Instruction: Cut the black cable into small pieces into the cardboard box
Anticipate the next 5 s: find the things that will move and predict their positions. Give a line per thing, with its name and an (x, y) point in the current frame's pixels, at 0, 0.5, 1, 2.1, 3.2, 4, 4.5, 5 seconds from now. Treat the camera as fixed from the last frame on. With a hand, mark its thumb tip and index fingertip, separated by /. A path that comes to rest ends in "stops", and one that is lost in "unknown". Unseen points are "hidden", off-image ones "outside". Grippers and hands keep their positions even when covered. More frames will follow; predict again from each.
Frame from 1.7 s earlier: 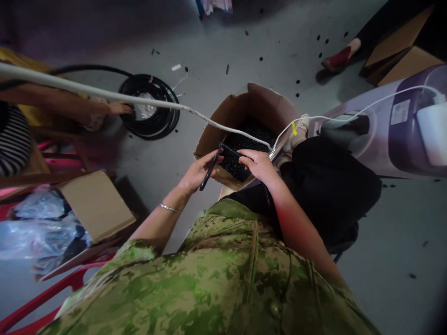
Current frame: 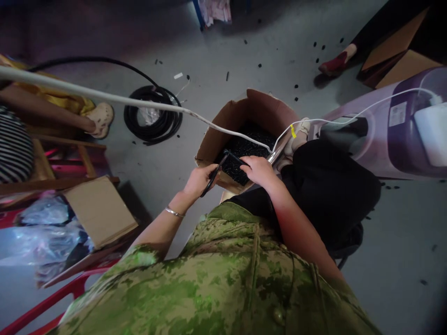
black scissors: (216, 172) (214, 171) (220, 173) (219, 172) (223, 178) (216, 178) (226, 177) (222, 175)
black cable: (241, 162) (259, 188) (261, 193) (262, 193) (264, 199) (226, 170) (264, 200) (232, 169)
left hand: (218, 175)/(219, 173) (215, 177)/(218, 173) (220, 179)/(226, 169) (217, 180)/(229, 163) (224, 183)/(226, 181) (221, 181)/(220, 183) (228, 179)/(226, 181) (226, 176)/(223, 175)
right hand: (241, 166)/(239, 161) (234, 161)/(231, 155) (233, 162)/(237, 172) (235, 165)/(227, 163) (234, 170)/(234, 176) (228, 172)/(229, 176) (235, 168)/(236, 172) (230, 168)/(232, 171)

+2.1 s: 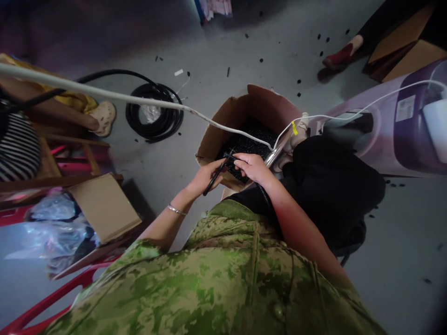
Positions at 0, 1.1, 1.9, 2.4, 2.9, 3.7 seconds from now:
black cable: (263, 191) (265, 196) (227, 168) (265, 198) (233, 166) (259, 192)
left hand: (218, 178)/(229, 160) (224, 180)/(227, 179) (222, 178)/(221, 180) (228, 176)/(226, 178) (227, 174)/(224, 172) (230, 171)/(228, 171)
right hand: (235, 162)/(227, 160) (235, 167)/(235, 173) (229, 169)/(230, 174) (236, 166)/(237, 169) (231, 165)/(233, 169) (234, 167)/(235, 170)

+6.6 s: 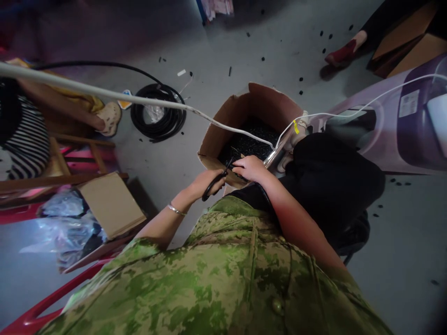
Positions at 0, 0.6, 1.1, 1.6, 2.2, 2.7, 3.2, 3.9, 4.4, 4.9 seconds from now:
left hand: (225, 179)/(225, 182) (230, 178)/(228, 184) (229, 174)/(229, 178) (228, 177)/(225, 183) (232, 173)/(227, 179) (228, 172)/(233, 169) (233, 178)/(237, 174) (231, 177)/(234, 175) (231, 178)/(233, 178) (229, 179)/(230, 182)

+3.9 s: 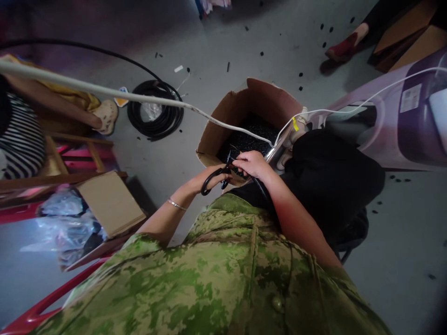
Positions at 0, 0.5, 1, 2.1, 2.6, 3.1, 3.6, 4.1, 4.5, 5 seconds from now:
left hand: (230, 175)/(233, 173) (230, 175)/(232, 176) (228, 176)/(229, 179) (232, 178)/(227, 186) (229, 176)/(227, 183) (230, 173)/(228, 179) (231, 173)/(228, 178) (231, 172)/(231, 174) (232, 175)/(234, 173) (231, 178)/(235, 177)
right hand: (234, 163)/(234, 169) (233, 164)/(234, 170) (232, 165)/(235, 173) (235, 166)/(238, 172) (232, 168)/(236, 172) (231, 172)/(234, 175) (233, 169)/(239, 175) (234, 165)/(238, 172) stops

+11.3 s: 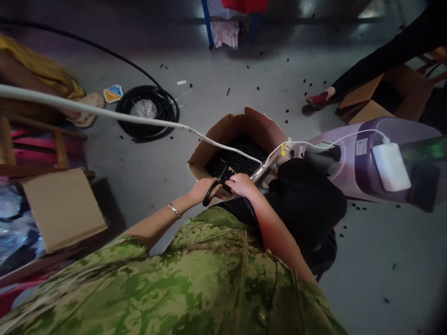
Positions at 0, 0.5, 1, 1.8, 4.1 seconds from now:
black cable: (249, 206) (250, 204) (250, 205) (249, 209) (237, 185)
left hand: (221, 185)/(218, 187) (221, 184)/(218, 188) (225, 173)/(224, 180) (227, 178)/(224, 181) (230, 190)/(232, 186)

